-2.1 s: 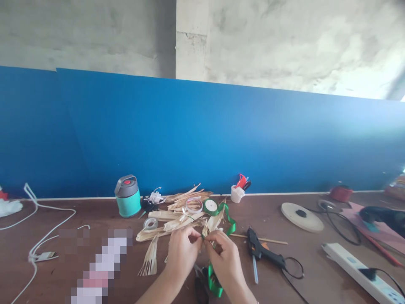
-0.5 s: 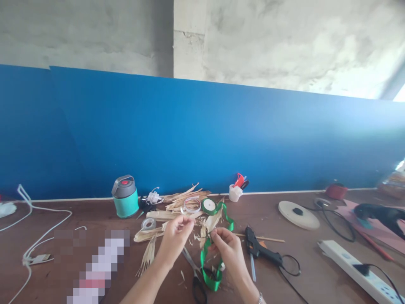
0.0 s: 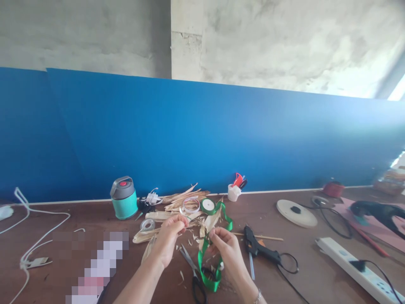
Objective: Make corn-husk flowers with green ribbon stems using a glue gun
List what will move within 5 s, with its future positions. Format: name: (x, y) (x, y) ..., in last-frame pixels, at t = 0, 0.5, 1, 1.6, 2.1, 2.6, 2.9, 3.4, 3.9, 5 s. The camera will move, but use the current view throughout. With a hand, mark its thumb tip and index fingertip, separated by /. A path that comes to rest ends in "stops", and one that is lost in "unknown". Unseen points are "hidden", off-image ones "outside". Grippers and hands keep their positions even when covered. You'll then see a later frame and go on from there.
corn-husk flower sprig with green-wrapped stem: (196, 225) (195, 222) (195, 223) (197, 224) (197, 226) (198, 227) (202, 234) (195, 231) stops
left hand: (185, 225)/(186, 226) (168, 213)/(167, 218) (183, 213)/(182, 225) (188, 217)/(191, 224) (194, 222)/(193, 229) (197, 224)/(198, 240) (203, 232)/(202, 240) (186, 230)/(189, 237) (196, 227)/(198, 239) (198, 227)/(194, 235)
right hand: (208, 230)/(210, 238) (210, 229)/(212, 237) (212, 228)/(213, 235) (211, 230)/(212, 236) (210, 230)/(211, 235) (207, 232)/(208, 239) (206, 233)/(208, 241) (202, 236)/(205, 245) stops

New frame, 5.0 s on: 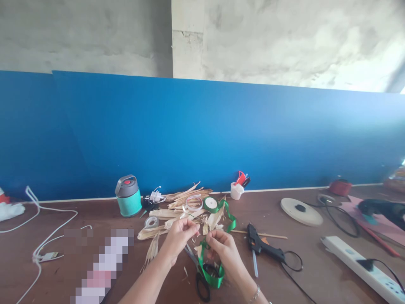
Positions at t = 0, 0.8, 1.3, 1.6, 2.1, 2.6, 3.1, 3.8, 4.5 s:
corn-husk flower sprig with green-wrapped stem: (199, 227) (200, 227) (199, 227) (199, 227) (198, 227) (199, 227) (198, 227) (203, 237) (200, 234)
left hand: (201, 224)/(197, 232) (198, 225)/(201, 226) (191, 222)/(194, 232) (198, 221)/(200, 230) (192, 223)/(195, 230) (194, 228)/(195, 230) (197, 221)/(198, 228) (204, 240)/(204, 245) (199, 234)/(200, 240)

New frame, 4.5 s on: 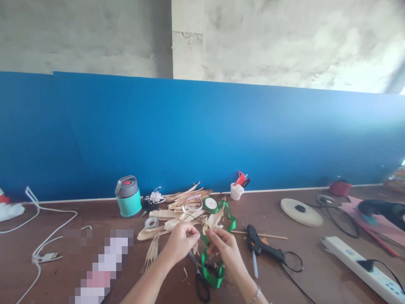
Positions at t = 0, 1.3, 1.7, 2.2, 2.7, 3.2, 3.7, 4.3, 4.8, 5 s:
corn-husk flower sprig with green-wrapped stem: (200, 235) (200, 235) (198, 237) (202, 234) (202, 234) (198, 228) (198, 230) (195, 230) (189, 221) (189, 221)
green satin ribbon: (212, 274) (211, 272) (211, 273) (211, 274) (210, 273) (209, 274) (211, 273) (211, 273) (195, 251) (205, 245)
left hand: (199, 234)/(200, 241) (200, 233)/(200, 239) (201, 233)/(201, 239) (200, 235)/(202, 240) (199, 236)/(204, 241) (199, 237)/(202, 242) (200, 234)/(200, 238) (198, 233)/(196, 236) (192, 222)/(190, 227) (193, 223)/(192, 228)
right hand: (208, 230)/(206, 236) (211, 231)/(211, 239) (215, 229)/(217, 228) (205, 236)/(203, 238) (205, 235)/(206, 243) (204, 235)/(206, 244) (207, 229)/(207, 239) (211, 231)/(209, 236) (210, 292)/(201, 276) (210, 280)/(201, 274)

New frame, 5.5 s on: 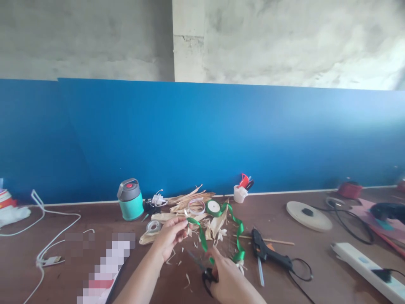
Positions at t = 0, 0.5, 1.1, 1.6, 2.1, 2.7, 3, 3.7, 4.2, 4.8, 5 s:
corn-husk flower sprig with green-wrapped stem: (187, 221) (184, 219) (187, 221) (188, 222) (194, 228) stops
green satin ribbon: (204, 241) (198, 246) (198, 249) (198, 251) stops
black-handled scissors: (204, 269) (210, 258) (208, 254) stops
left hand: (190, 222)/(188, 222) (185, 219)/(184, 218) (186, 223)/(186, 219) (187, 224)/(186, 221) (194, 231)/(191, 227) (192, 230)/(190, 227) (192, 230)/(190, 227) (193, 231)/(189, 227) (194, 231)/(190, 227) stops
right hand: (216, 282)/(205, 259) (205, 266)/(204, 254) (205, 264)/(202, 250) (206, 264)/(202, 248) (201, 262)/(198, 245) (197, 255)/(195, 245) stops

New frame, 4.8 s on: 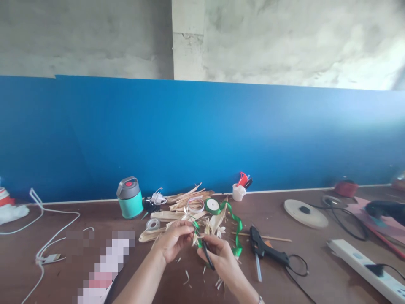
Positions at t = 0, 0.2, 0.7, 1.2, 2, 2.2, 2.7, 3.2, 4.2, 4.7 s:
corn-husk flower sprig with green-wrapped stem: (194, 227) (193, 228) (194, 227) (194, 228) (191, 223) (192, 224) (195, 245) (200, 235) (199, 236) (197, 239)
green satin ribbon: (201, 247) (199, 249) (200, 248) (199, 253) (236, 253) stops
black-handled scissors: (205, 250) (205, 250) (205, 250) (205, 250) (198, 256) (200, 263) (200, 285) stops
left hand: (194, 230)/(190, 226) (195, 229)/(190, 227) (195, 230)/(191, 227) (195, 232)/(191, 229) (191, 221)/(190, 218) (191, 222)/(189, 221) (191, 235)/(193, 235) (190, 237)/(191, 246) (200, 245)/(199, 256) (197, 245)/(197, 243)
right hand: (196, 250)/(195, 240) (196, 251)/(196, 243) (197, 251)/(197, 241) (196, 252)/(196, 240) (207, 267)/(204, 255) (208, 272)/(202, 257) (197, 246)/(191, 233) (199, 235)/(199, 233) (197, 244)/(197, 248) (194, 244)/(200, 251)

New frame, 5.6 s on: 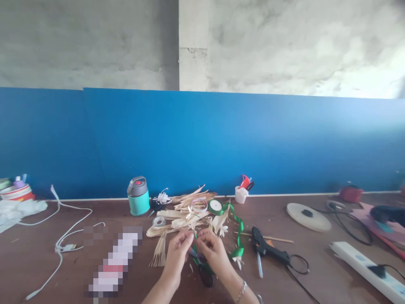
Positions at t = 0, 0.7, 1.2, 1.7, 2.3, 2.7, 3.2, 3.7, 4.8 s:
corn-husk flower sprig with green-wrapped stem: (194, 233) (194, 233) (195, 233) (196, 232) (193, 229) (196, 220) (195, 197) (195, 197) (201, 202)
left hand: (197, 233)/(197, 235) (199, 236)/(199, 242) (197, 236)/(196, 237) (199, 237)/(200, 238) (191, 231)/(193, 233) (189, 230)/(191, 229) (185, 222)/(188, 225) (196, 207)/(197, 208) (204, 214)/(202, 218)
right hand: (195, 240)/(196, 248) (194, 242)/(195, 250) (195, 240)/(197, 249) (194, 243)/(195, 250) (205, 235)/(199, 246) (206, 222)/(200, 216) (201, 206)/(198, 206) (197, 206)/(199, 211) (204, 203)/(207, 210)

